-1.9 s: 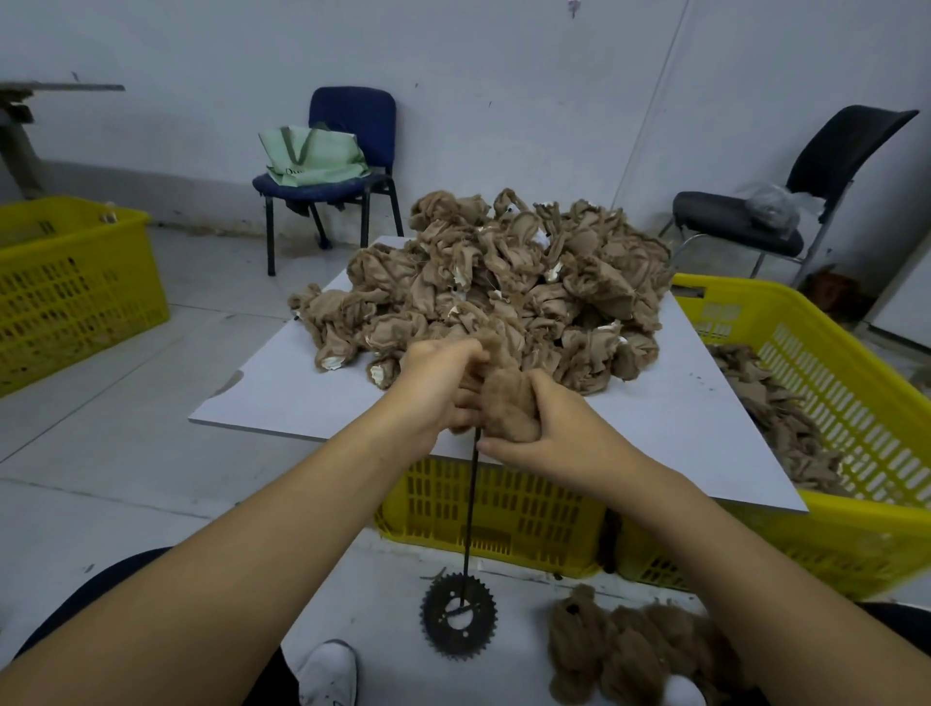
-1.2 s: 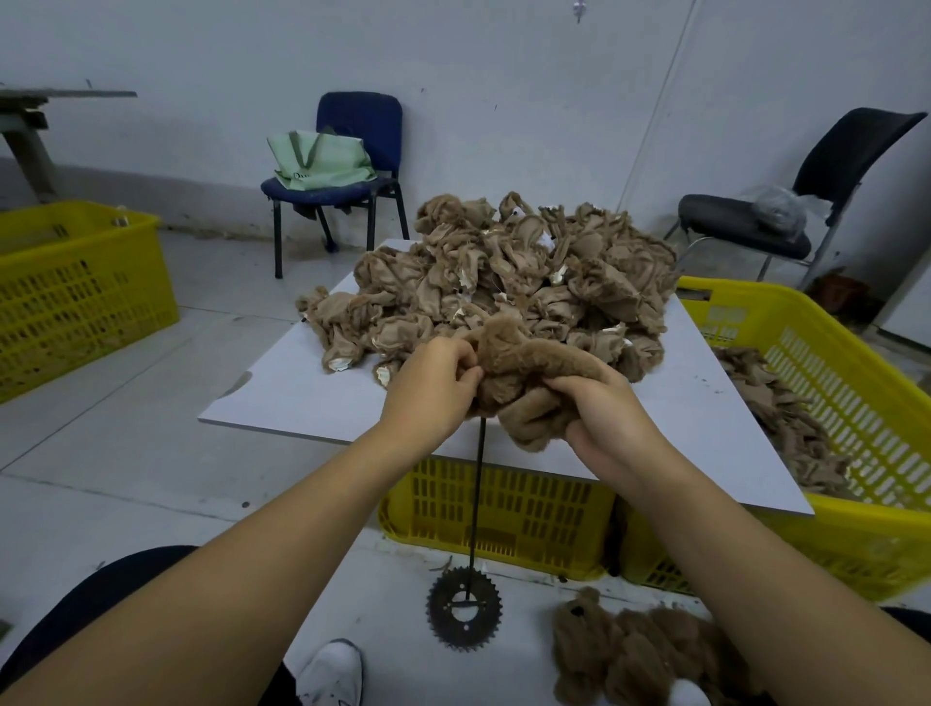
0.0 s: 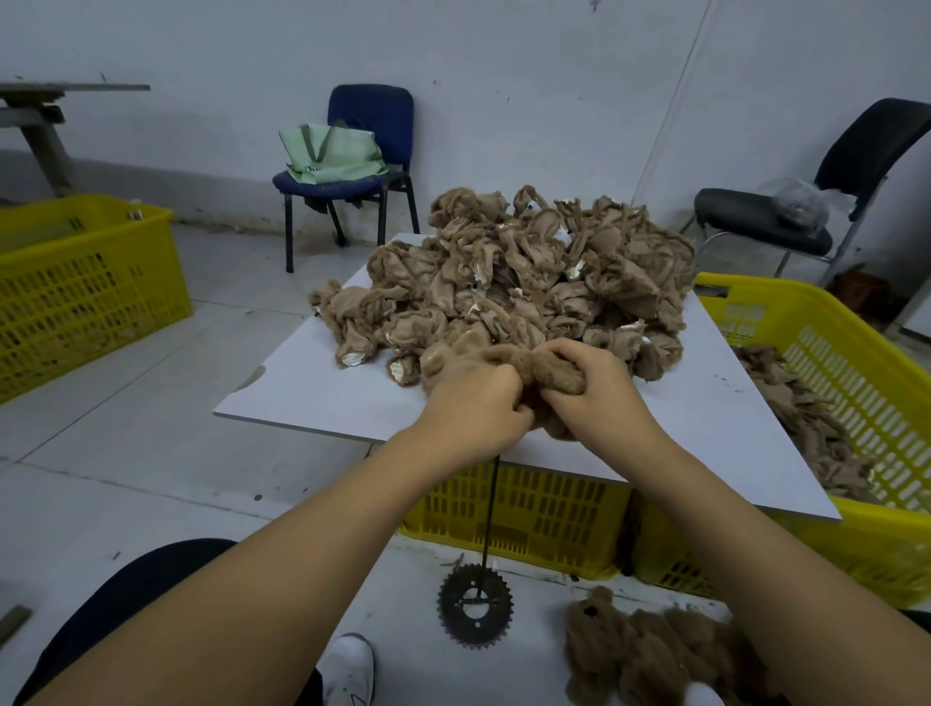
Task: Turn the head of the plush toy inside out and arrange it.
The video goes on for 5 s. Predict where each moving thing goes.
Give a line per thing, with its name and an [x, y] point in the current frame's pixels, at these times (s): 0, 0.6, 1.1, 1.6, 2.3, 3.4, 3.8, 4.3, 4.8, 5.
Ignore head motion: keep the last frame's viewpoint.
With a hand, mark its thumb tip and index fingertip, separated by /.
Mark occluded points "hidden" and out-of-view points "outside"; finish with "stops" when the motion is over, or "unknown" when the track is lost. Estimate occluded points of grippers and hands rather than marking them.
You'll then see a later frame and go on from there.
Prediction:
brown plush toy skin: [532, 381] [518, 376] [515, 386] [512, 396] [511, 398] [527, 405] [523, 423] [527, 422] [519, 428] [520, 428]
left hand: [521, 403]/[502, 419] [480, 364]/[501, 385] [482, 360]/[515, 351] [467, 387]/[505, 369] [474, 371]/[495, 369] [490, 388]/[514, 383] [493, 411]/[503, 406] [490, 387]/[503, 409] [499, 404]/[516, 420] [491, 391]/[503, 412]
right hand: [546, 386]/[523, 368] [527, 362]/[515, 350] [521, 365]/[514, 357] [522, 394]/[503, 387] [527, 394]/[513, 392] [531, 407]/[522, 398] [536, 425]/[526, 392] [538, 426]/[532, 413] stops

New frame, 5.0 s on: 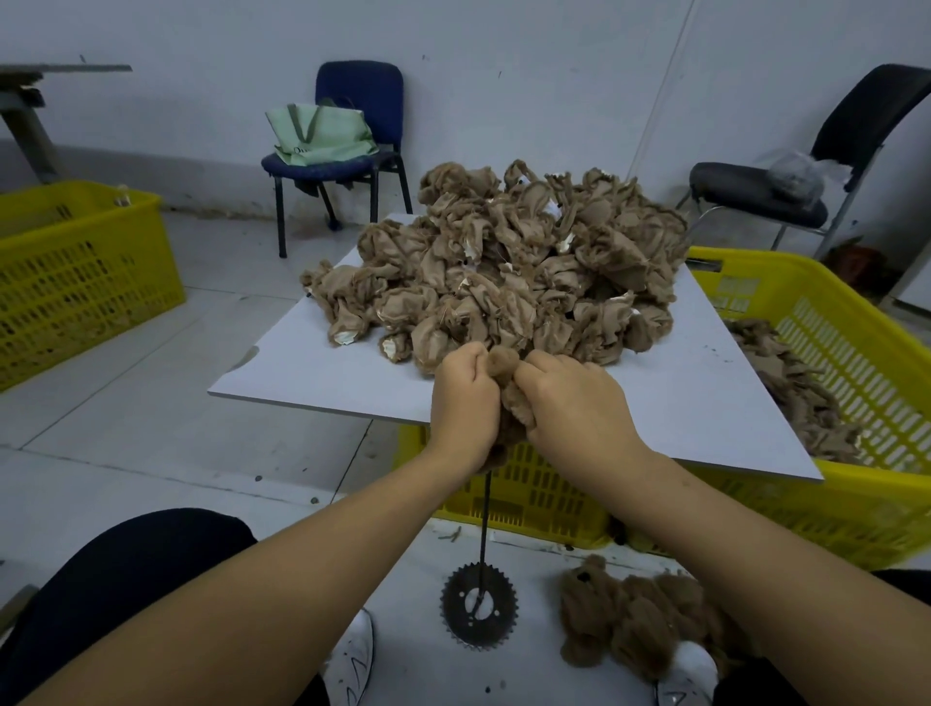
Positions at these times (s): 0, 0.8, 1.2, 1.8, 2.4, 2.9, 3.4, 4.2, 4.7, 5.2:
brown plush toy skin: [508, 396] [511, 387] [512, 381] [518, 385] [515, 389] [513, 389] [517, 387] [519, 370] [520, 359] [515, 355]
left hand: [480, 361]/[490, 381] [486, 346]/[490, 370] [492, 332]/[499, 344] [519, 358]/[514, 363] [507, 373]/[510, 367] [494, 361]/[507, 357] [487, 379]/[509, 365] [490, 369]/[517, 343] [483, 341]/[488, 349] [486, 327]/[487, 344]
right hand: [524, 394]/[515, 377] [528, 393]/[515, 375] [515, 381]/[499, 345] [520, 397]/[511, 377] [522, 406]/[511, 402] [521, 388]/[501, 346] [529, 401]/[500, 349] [529, 385]/[503, 335] [531, 363]/[508, 363] [529, 353]/[528, 369]

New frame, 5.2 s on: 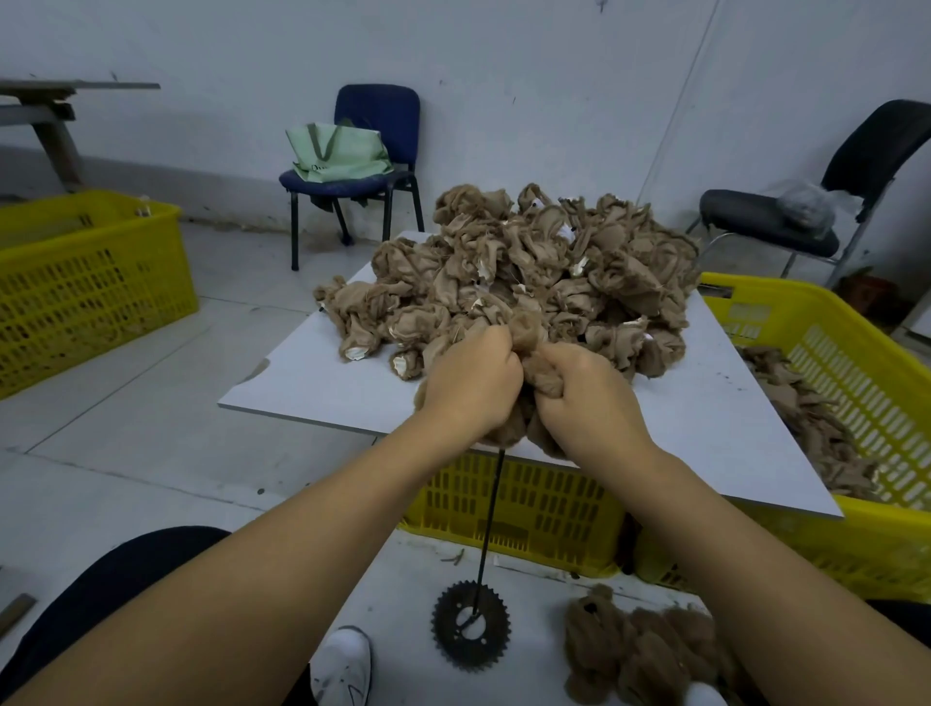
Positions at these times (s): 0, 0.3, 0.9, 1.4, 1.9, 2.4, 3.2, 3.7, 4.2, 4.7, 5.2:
brown plush toy skin: [529, 378] [523, 386] [512, 401] [518, 391] [524, 405] [523, 383] [524, 425] [523, 430] [535, 455] [556, 490] [561, 481]
left hand: [500, 348]/[501, 366] [494, 348]/[495, 367] [490, 384]/[496, 401] [485, 377]/[496, 377] [493, 401]/[513, 384] [483, 376]/[496, 377] [530, 365]/[543, 364] [527, 370]/[532, 361] [540, 380]/[574, 399] [541, 422]/[523, 433] [565, 420]/[547, 433]
right hand: [544, 376]/[543, 393] [532, 379]/[539, 397] [525, 399]/[522, 412] [528, 400]/[519, 396] [534, 408]/[522, 408] [546, 396]/[535, 400] [560, 362]/[589, 363] [537, 382]/[527, 374] [555, 387]/[539, 388] [566, 411]/[555, 436] [574, 427]/[561, 437]

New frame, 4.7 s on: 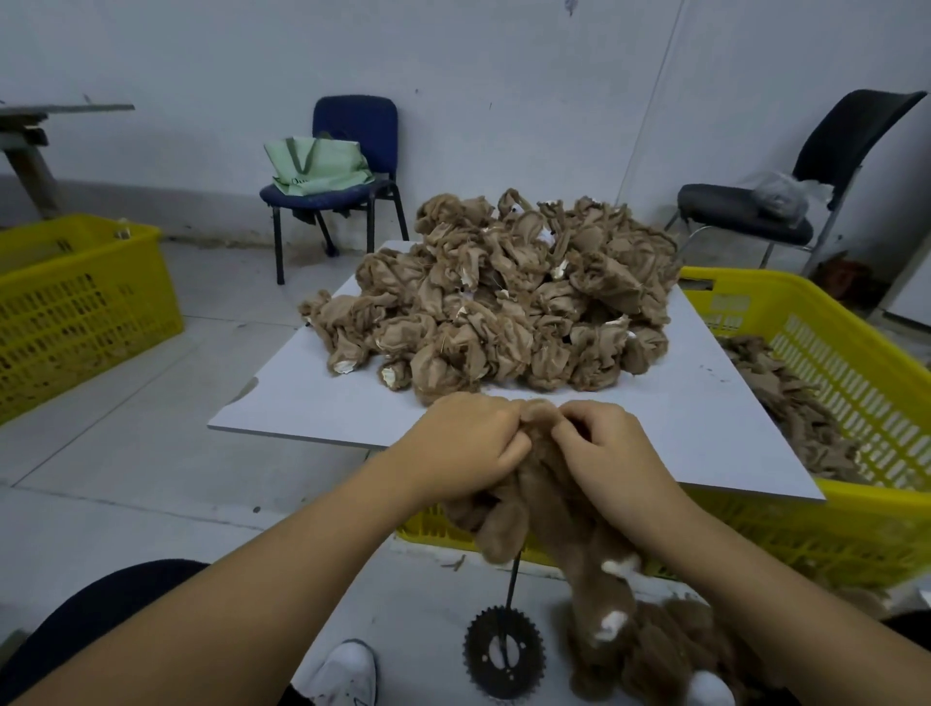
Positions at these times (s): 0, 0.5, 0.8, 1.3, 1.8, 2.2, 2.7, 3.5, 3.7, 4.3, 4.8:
brown plush toy skin: [544, 492] [548, 483] [551, 484] [561, 469] [558, 464] [571, 483] [590, 477] [586, 460] [584, 460] [580, 459] [576, 461]
left hand: [526, 427]/[510, 438] [548, 423]/[532, 437] [535, 411]/[539, 406] [540, 415]/[544, 434] [536, 390]/[537, 423] [569, 427]/[572, 436] [577, 407]/[590, 373] [577, 386]/[591, 360] [574, 386]/[588, 360] [572, 378]/[587, 356] [568, 387]/[588, 376]
right hand: [549, 415]/[540, 440] [558, 430]/[546, 440] [564, 422]/[552, 369] [571, 433]/[565, 449] [569, 405]/[555, 416] [579, 429]/[556, 417] [601, 406]/[593, 342] [601, 398]/[596, 364] [594, 399]/[587, 365] [593, 393]/[584, 371] [590, 399]/[578, 393]

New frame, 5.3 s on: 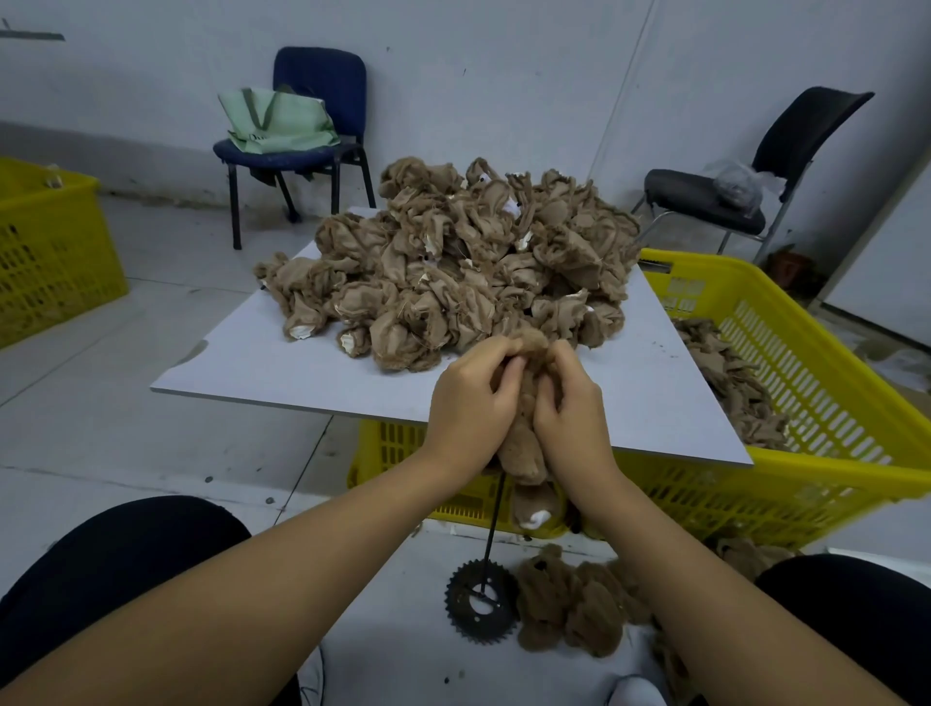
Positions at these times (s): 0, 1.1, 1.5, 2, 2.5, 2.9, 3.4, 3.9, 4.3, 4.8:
left hand: [517, 357]/[525, 350] [515, 342]/[529, 343] [521, 336]/[530, 359] [530, 330]/[532, 359] [532, 339]/[540, 364] [522, 339]/[530, 370] [514, 351]/[522, 359] [546, 345]/[560, 328] [540, 349]/[555, 340] [534, 354]/[537, 357]
right hand: [540, 368]/[532, 376] [540, 363]/[528, 365] [538, 355]/[524, 346] [541, 355]/[526, 340] [537, 362]/[523, 329] [544, 365]/[525, 345] [538, 371]/[529, 374] [564, 366]/[562, 324] [554, 370]/[550, 361] [547, 369]/[542, 371]

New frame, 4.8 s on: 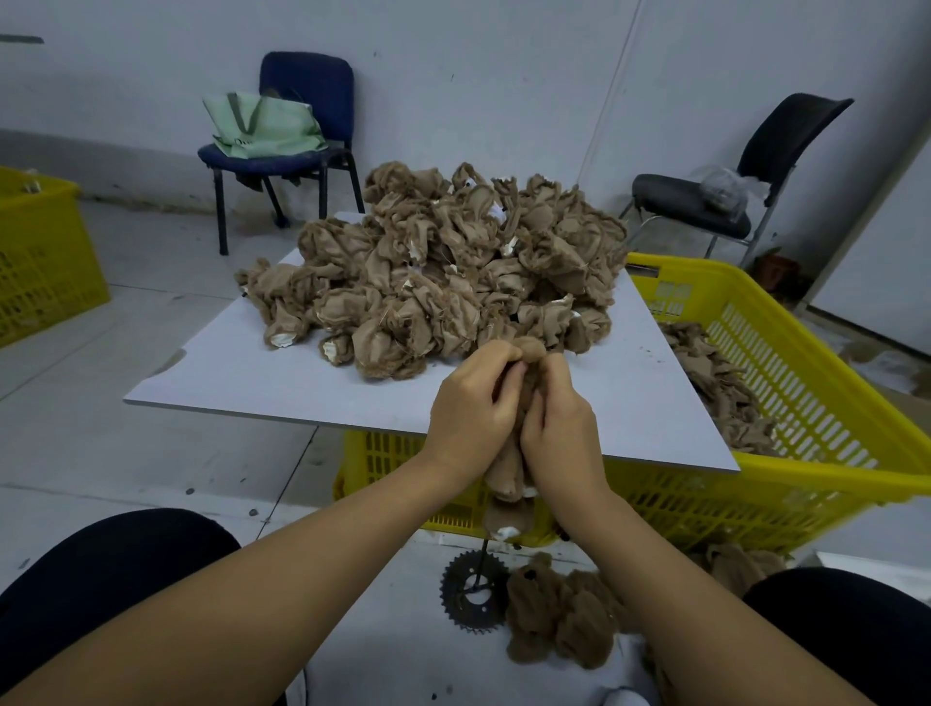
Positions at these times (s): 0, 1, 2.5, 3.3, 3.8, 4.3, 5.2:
brown plush toy skin: [515, 437] [508, 443] [515, 415] [518, 418] [520, 422] [520, 420] [521, 432]
left hand: [515, 364]/[519, 366] [504, 374]/[508, 381] [526, 327]/[516, 356] [531, 343]/[534, 351] [535, 354]/[557, 333] [543, 351]/[533, 353] [530, 362]/[529, 376]
right hand: [529, 379]/[523, 381] [505, 401]/[506, 411] [532, 367]/[517, 358] [527, 369]/[521, 329] [527, 372]/[528, 321] [534, 379]/[523, 327] [523, 380]/[518, 340]

